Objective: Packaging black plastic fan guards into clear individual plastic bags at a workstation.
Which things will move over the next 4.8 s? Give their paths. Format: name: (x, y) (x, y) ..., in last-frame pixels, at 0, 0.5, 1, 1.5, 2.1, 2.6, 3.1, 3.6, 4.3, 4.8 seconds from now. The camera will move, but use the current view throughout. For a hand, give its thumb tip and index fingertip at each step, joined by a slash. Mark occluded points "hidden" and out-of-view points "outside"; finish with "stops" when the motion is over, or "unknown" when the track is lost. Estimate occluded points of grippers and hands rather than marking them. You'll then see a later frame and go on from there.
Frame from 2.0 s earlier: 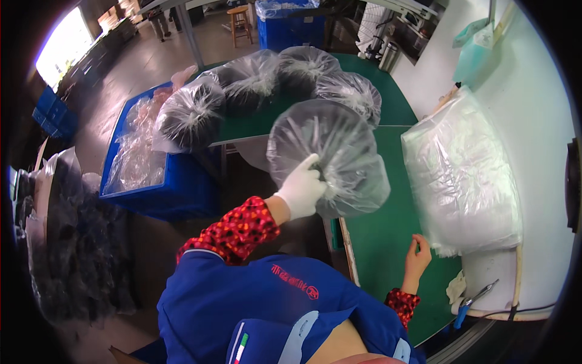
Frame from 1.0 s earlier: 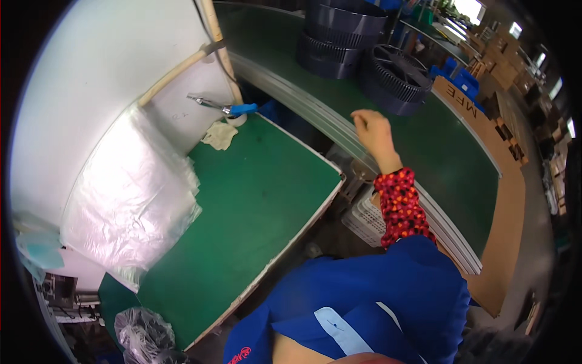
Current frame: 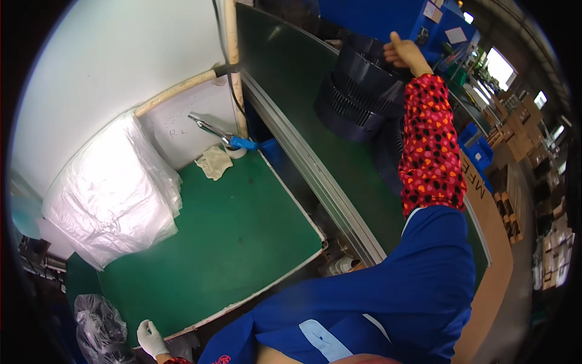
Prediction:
black plastic fan guard: (367, 70) (377, 78) (379, 75) (335, 60) (169, 301) (135, 316) (128, 296) (133, 260) (164, 256) (150, 253)
left hand: (148, 323)/(146, 322) (146, 295)/(144, 294) (147, 308)/(146, 307) (142, 298)/(140, 295) (173, 292)/(173, 270) (150, 273)/(163, 259) (143, 281)/(147, 271) (149, 266)/(150, 261) (165, 294)/(163, 291) (169, 284)/(165, 282)
right hand: (393, 36)/(388, 51) (432, 97)/(428, 101) (435, 93)/(429, 96) (441, 59)/(439, 76) (87, 168)/(118, 207) (70, 316)/(104, 310) (195, 328)/(188, 316) (160, 256)/(162, 256) (158, 207)/(151, 206) (171, 269)/(166, 263)

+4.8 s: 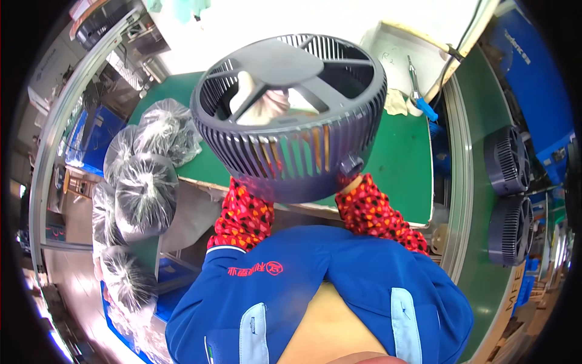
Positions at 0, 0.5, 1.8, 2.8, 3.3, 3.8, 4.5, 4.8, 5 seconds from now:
black plastic fan guard: (289, 116) (354, 104) (256, 95) (295, 74) (298, 99) (269, 116) (243, 112) (257, 73) (263, 80)
left hand: (278, 153)/(276, 149) (286, 155)/(284, 152) (265, 73)/(276, 53) (309, 132)/(322, 117) (315, 160)/(329, 144) (297, 146)/(296, 130) (259, 144)/(244, 134) (270, 137)/(246, 112) (304, 130)/(290, 102)
right hand: (305, 141)/(301, 134) (374, 70)/(343, 57) (378, 101)/(372, 96) (364, 103)/(365, 86) (371, 89)/(360, 79) (324, 140)/(328, 139) (314, 113)/(316, 102) (316, 112)/(315, 99) (305, 128)/(294, 119)

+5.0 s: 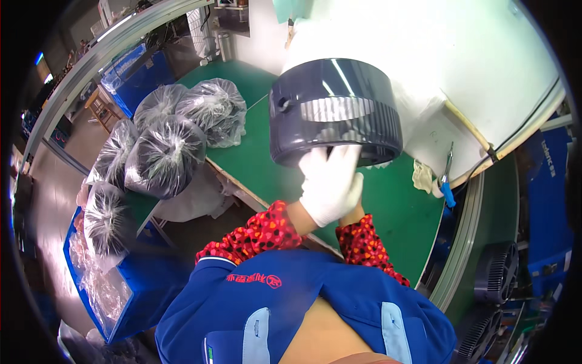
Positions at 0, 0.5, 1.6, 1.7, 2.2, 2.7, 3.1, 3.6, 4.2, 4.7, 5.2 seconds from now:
black plastic fan guard: (335, 113) (358, 122) (308, 180) (310, 179) stops
clear plastic bag: hidden hidden hidden hidden hidden (353, 108) (358, 102) (361, 101) (365, 96) (344, 104) (348, 113)
left hand: (353, 174)/(354, 146) (391, 189)/(398, 158) (298, 149)/(292, 144) (301, 149)/(296, 146) (302, 152)/(298, 155) (307, 153)/(302, 156) (353, 150)/(359, 133) (376, 160)/(380, 152) (368, 105)/(369, 105) (246, 82)/(239, 90) (265, 113)/(281, 113)
right hand: (343, 170)/(338, 157) (357, 177)/(354, 165) (403, 164)/(401, 168) (415, 169)/(416, 172) (379, 162)/(381, 161) (370, 151)/(371, 153) (383, 152)/(386, 151) (379, 158)/(375, 163) (392, 150)/(394, 166) (409, 165)/(405, 171) (395, 162)/(383, 156)

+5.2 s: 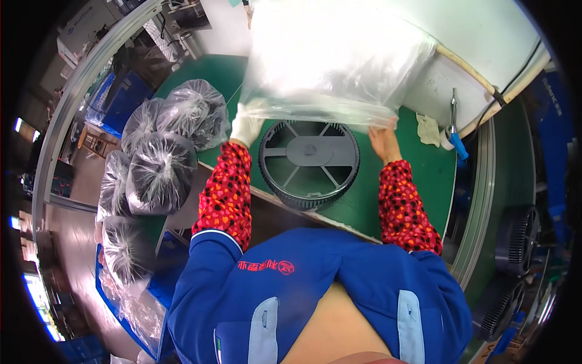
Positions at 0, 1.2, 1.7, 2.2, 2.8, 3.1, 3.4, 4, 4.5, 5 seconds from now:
black plastic fan guard: (309, 161) (309, 161) (302, 162) (297, 174) (297, 155) (312, 130) (295, 142) stops
clear plastic bag: (327, 77) (326, 131) (324, 134) (324, 134) (283, 154) (306, 155) (313, 159) (319, 142) (305, 158) (298, 145)
left hand: (241, 102)/(258, 97) (255, 160)/(259, 152) (263, 158)/(262, 153) (266, 154)/(266, 153) (210, 181)/(219, 181) (265, 247)/(267, 250) (256, 224)/(264, 226) (317, 167)/(317, 145) (302, 170)/(302, 148) (300, 184)/(296, 167)
right hand: (392, 118)/(378, 113) (339, 171)/(340, 168) (339, 164)/(326, 134) (359, 165)/(340, 138) (345, 155)/(328, 133) (330, 134)/(332, 117) (354, 145)/(358, 129) (334, 192)/(339, 180) (363, 208)/(361, 197) (311, 171)/(304, 163)

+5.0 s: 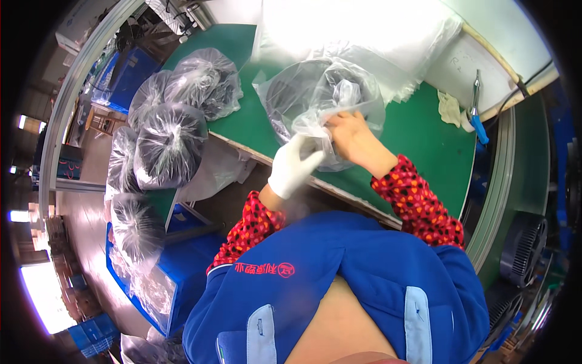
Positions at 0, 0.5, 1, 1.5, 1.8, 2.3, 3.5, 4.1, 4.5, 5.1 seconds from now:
black plastic fan guard: (323, 109) (323, 109) (317, 107) (317, 108) (319, 108) (315, 103) (270, 83) stops
black plastic fan guard: (522, 248) (522, 248) (522, 248) (522, 248) (522, 248) (522, 248) (522, 248) (521, 257) (521, 245) (517, 173)
clear plastic bag: (321, 112) (317, 110) (320, 106) (320, 107) (322, 107) (315, 101) (272, 80) stops
left hand: (322, 152)/(319, 135) (333, 146)/(330, 132) (329, 119)/(326, 111) (329, 138)/(331, 119) (337, 128)/(330, 127) (333, 120)/(333, 107) (259, 98)/(255, 88) (380, 129)/(385, 123) (342, 129)/(343, 125) (374, 141)/(377, 136)
right hand: (333, 140)/(326, 131) (336, 137)/(326, 126) (348, 120)/(342, 104) (338, 127)/(339, 125) (356, 130)/(351, 123) (351, 144)/(335, 126) (491, 265)/(496, 260) (526, 277)/(529, 278) (536, 269)/(529, 270) (520, 218)/(518, 205)

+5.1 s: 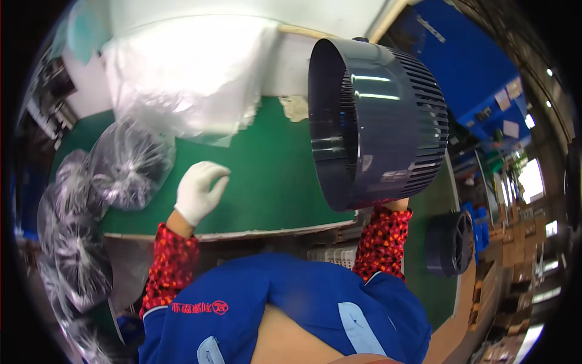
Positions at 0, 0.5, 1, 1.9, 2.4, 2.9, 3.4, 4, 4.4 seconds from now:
black plastic fan guard: (377, 125) (280, 96) (239, 121) (262, 128) (244, 136) (227, 177) (219, 190) (222, 186) (222, 186)
left hand: (225, 180)/(225, 174) (252, 176)/(265, 162) (239, 166)/(248, 152) (218, 120)/(211, 98) (173, 122)/(200, 109) (154, 170)/(185, 164) (162, 205)/(169, 198) (166, 205)/(166, 200) (172, 203)/(170, 197)
right hand: (406, 156)/(395, 148) (348, 118)/(324, 106) (345, 35)/(302, 23) (277, 114)/(280, 115) (283, 105)/(285, 106) (242, 138)/(240, 140) (283, 102)/(285, 107) (250, 120)/(252, 120) (229, 119)/(232, 118)

